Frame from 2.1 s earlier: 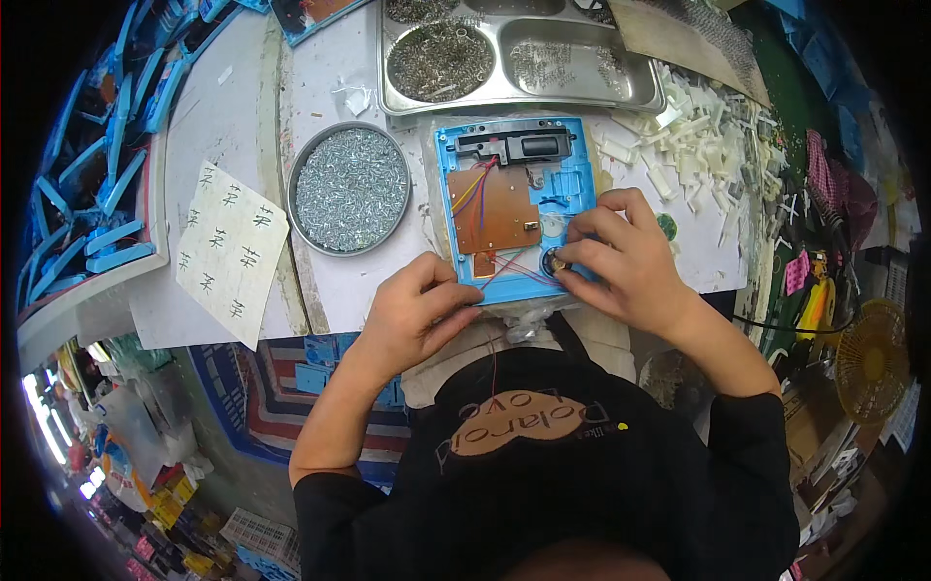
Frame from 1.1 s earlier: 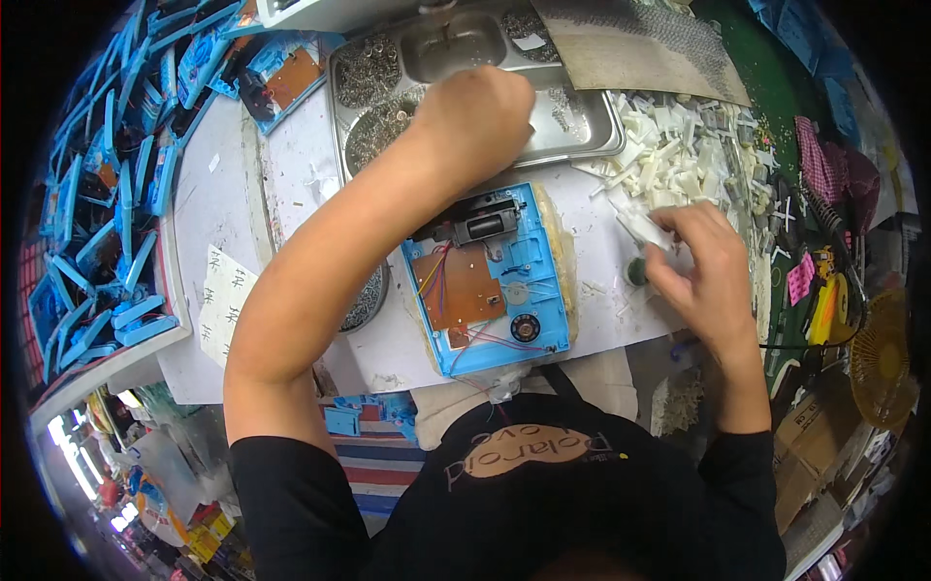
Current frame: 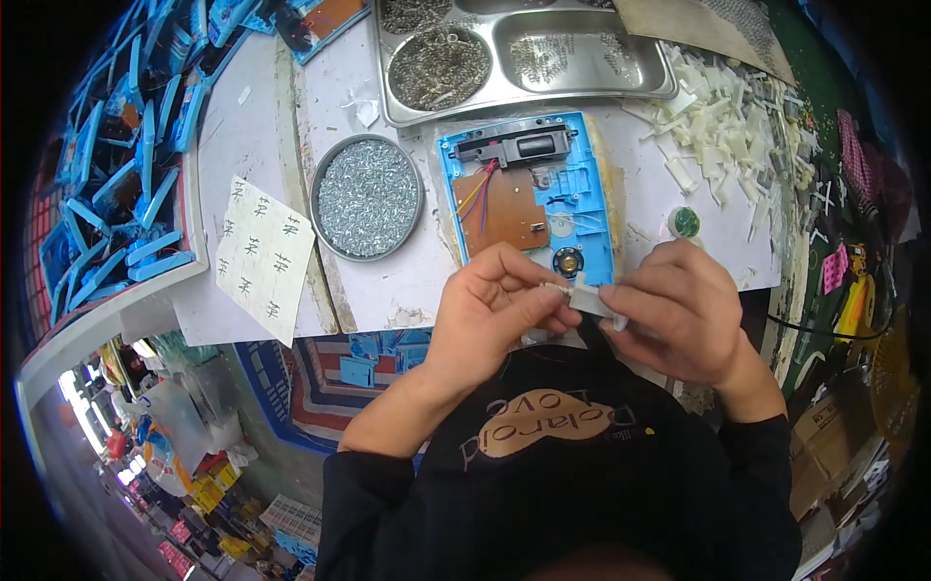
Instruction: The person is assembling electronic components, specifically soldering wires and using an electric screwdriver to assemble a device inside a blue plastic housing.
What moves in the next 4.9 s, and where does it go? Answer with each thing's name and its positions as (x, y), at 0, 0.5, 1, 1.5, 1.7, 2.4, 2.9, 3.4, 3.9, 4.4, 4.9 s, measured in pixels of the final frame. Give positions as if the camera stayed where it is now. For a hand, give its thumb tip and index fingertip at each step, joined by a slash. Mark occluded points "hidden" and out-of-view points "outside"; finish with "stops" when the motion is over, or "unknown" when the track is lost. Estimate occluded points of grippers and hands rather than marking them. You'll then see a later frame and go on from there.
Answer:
white plastic plunger: (594, 302) (713, 277) (705, 279) (681, 253) (613, 229) (567, 226) (579, 225) stops
small metal spring: (559, 289) (668, 259) (660, 263) (638, 235) (581, 225) (543, 226) hidden hidden hidden hidden hidden
small gray motor: hidden hidden hidden hidden hidden hidden hidden (758, 118) (733, 191) (761, 226) (736, 224)
left hand: (548, 294)/(548, 279) (575, 247)/(594, 226) (580, 247)/(589, 232) (580, 234)/(574, 224) (512, 212)/(503, 207) (533, 220)/(523, 215) (511, 273)/(512, 249) (662, 182)/(643, 136) (709, 218)/(725, 211) (747, 61)/(728, 43) (755, 45)/(749, 37)
right hand: (616, 318)/(610, 290) (702, 300)/(720, 260) (696, 302)/(712, 265) (679, 273)/(689, 241) (638, 252)/(634, 217) (596, 239)/(590, 221) (789, 121)/(792, 114) (754, 128)/(773, 91) (736, 219)/(733, 181) (759, 253)/(762, 203) (730, 250)/(738, 208)

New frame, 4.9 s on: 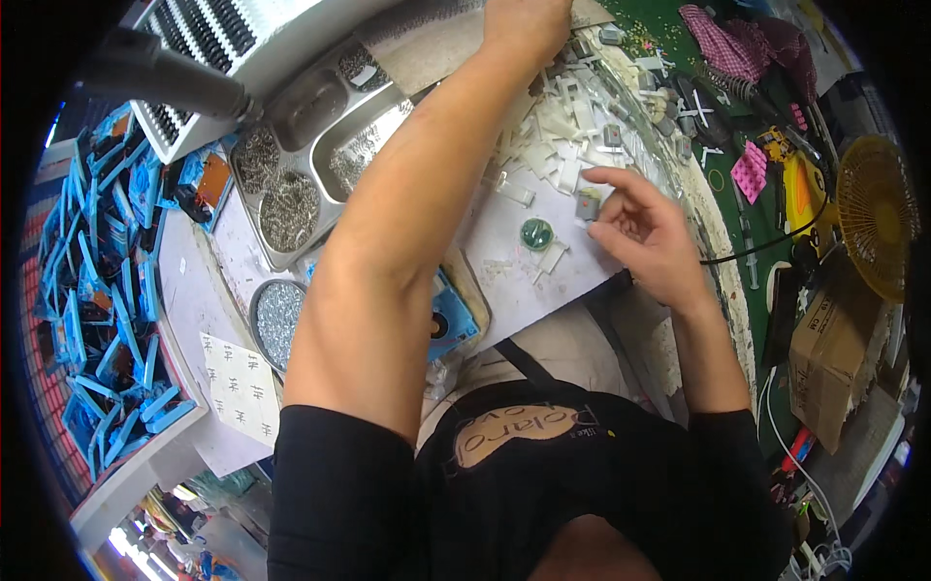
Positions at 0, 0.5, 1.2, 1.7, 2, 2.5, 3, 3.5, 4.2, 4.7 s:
blue plastic housing with circuit board: (415, 295) (415, 295) (415, 295) (415, 295) (415, 295) (415, 295) (415, 295) (399, 287) (404, 288) (395, 295)
small gray motor: (588, 206) (547, 226) (463, 308) (473, 311) (474, 316) (454, 330) (452, 325) (470, 223) (426, 250) hidden
left hand: (556, 9)/(549, 4) (437, 309)/(439, 297) (462, 342)/(436, 317) (463, 343)/(437, 324) (461, 346)/(432, 329) (444, 345)/(425, 339) (439, 336)/(424, 331) (444, 299)/(425, 268) (381, 307)/(373, 299) (377, 311)/(363, 300)
right hand: (594, 233)/(583, 189) (566, 231)/(536, 213) (474, 332)/(440, 290) (478, 337)/(452, 293) (478, 335)/(451, 293) (475, 339)/(436, 329) (475, 341)/(438, 320) (488, 238)/(459, 209) (443, 248)/(423, 234) (377, 284)/(365, 274)

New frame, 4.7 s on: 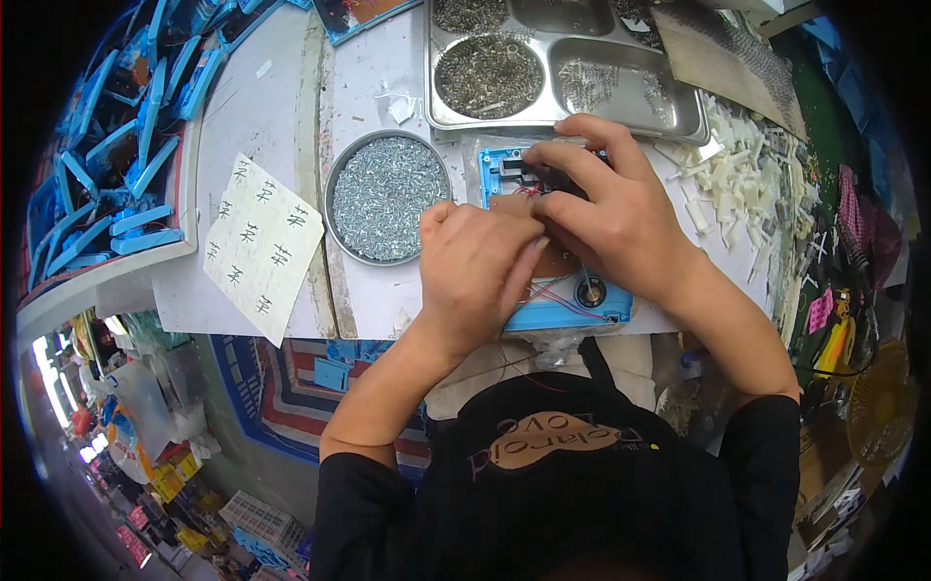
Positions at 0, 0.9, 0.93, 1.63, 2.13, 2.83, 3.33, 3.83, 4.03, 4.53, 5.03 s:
black-handled soldering iron: hidden hidden hidden hidden (843, 313) (826, 337) (689, 309) (688, 307) (703, 307) stops
left hand: (532, 243)/(536, 223) (563, 201)/(573, 179) (566, 207)/(576, 184) (589, 220)/(601, 206) (589, 229)/(594, 221) (585, 232)/(591, 223) (585, 233)/(591, 222) (586, 233)/(593, 222) (586, 232)/(593, 222) (582, 234)/(594, 222) (577, 237)/(595, 219)
right hand: (558, 217)/(556, 199) (606, 206)/(608, 189) (605, 207)/(608, 190) (614, 228)/(633, 219) (855, 330)/(853, 317) (848, 376)/(833, 326) (674, 320)/(700, 297) (673, 315)/(700, 292) (687, 318)/(714, 294) (693, 323)/(727, 301) (693, 319)/(725, 297)

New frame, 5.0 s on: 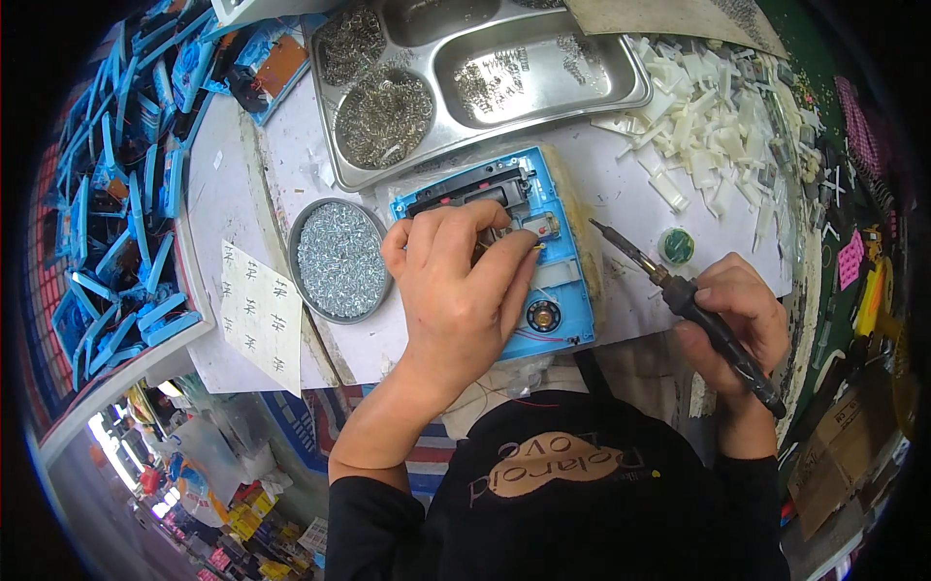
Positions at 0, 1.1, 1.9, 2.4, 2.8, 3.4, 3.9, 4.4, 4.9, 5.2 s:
black-handled soldering iron: (691, 308) (682, 289) (668, 305) (661, 303) (664, 303) (661, 307) (671, 306) stops
left hand: (518, 258)/(525, 237) (520, 242)/(521, 225) (532, 240)/(530, 227) (531, 239)/(529, 226) (522, 239)/(528, 228) stops
right hand: (669, 325)/(702, 295) (660, 305)/(689, 275) (651, 322)/(676, 293) (643, 319)/(668, 291) (645, 318)/(671, 291) (641, 322)/(668, 295) (649, 321)/(676, 294) stops

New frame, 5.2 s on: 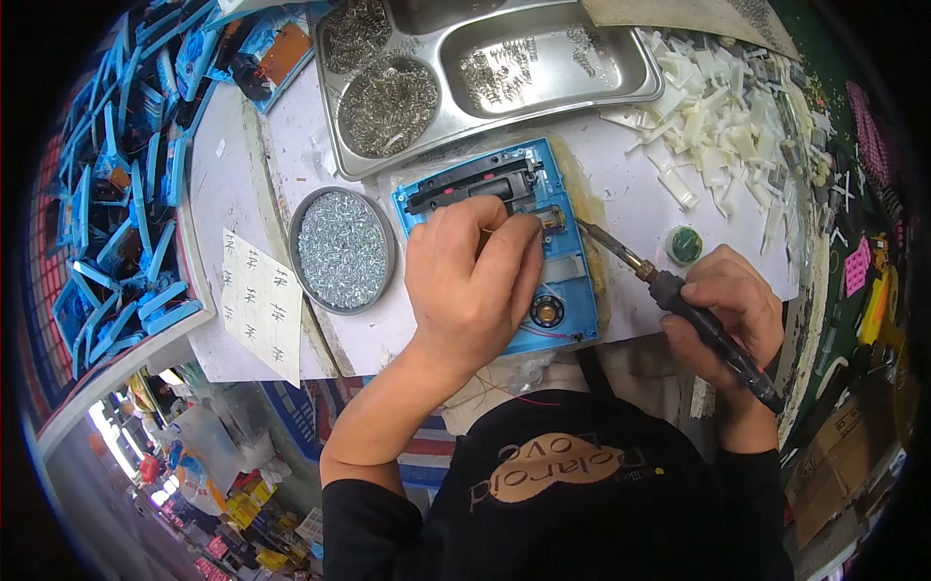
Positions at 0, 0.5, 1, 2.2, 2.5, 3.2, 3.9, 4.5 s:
black-handled soldering iron: (679, 302) (669, 295) (657, 291) (677, 296) (687, 293) (691, 258) (628, 192) (654, 218)
left hand: (530, 239)/(530, 221) (532, 227)/(537, 215) (532, 229)/(536, 215) (534, 227)/(538, 212) (400, 228)/(383, 204) (482, 245)/(486, 222) (460, 231)/(449, 221) (472, 271)/(478, 257)
right hand: (657, 318)/(688, 291) (649, 310)/(677, 282) (636, 302)/(661, 279) (654, 304)/(684, 287) (667, 305)/(698, 283) (674, 282)/(702, 225) (596, 229)/(591, 157) (631, 249)/(631, 188)

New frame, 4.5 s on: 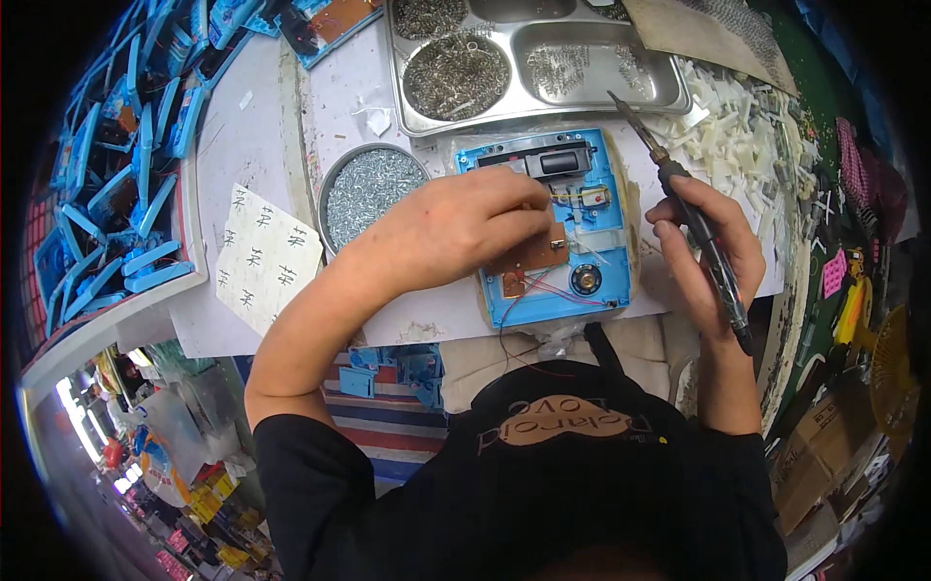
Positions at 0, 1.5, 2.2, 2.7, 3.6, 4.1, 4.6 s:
black-handled soldering iron: (685, 203) (618, 175) (675, 246) (601, 158) (592, 166) (693, 214) (650, 258)
left hand: (520, 237)/(530, 223) (541, 203)/(529, 198) (530, 197)/(518, 197) (546, 210)/(544, 200) (534, 207)/(535, 200) (541, 200)/(534, 194) (534, 196)/(526, 193)
right hand: (664, 228)/(671, 177) (584, 212)/(593, 148) (657, 271)/(676, 232) (571, 205)/(579, 131) (570, 212)/(567, 152) (659, 241)/(686, 197) (639, 268)/(640, 252)

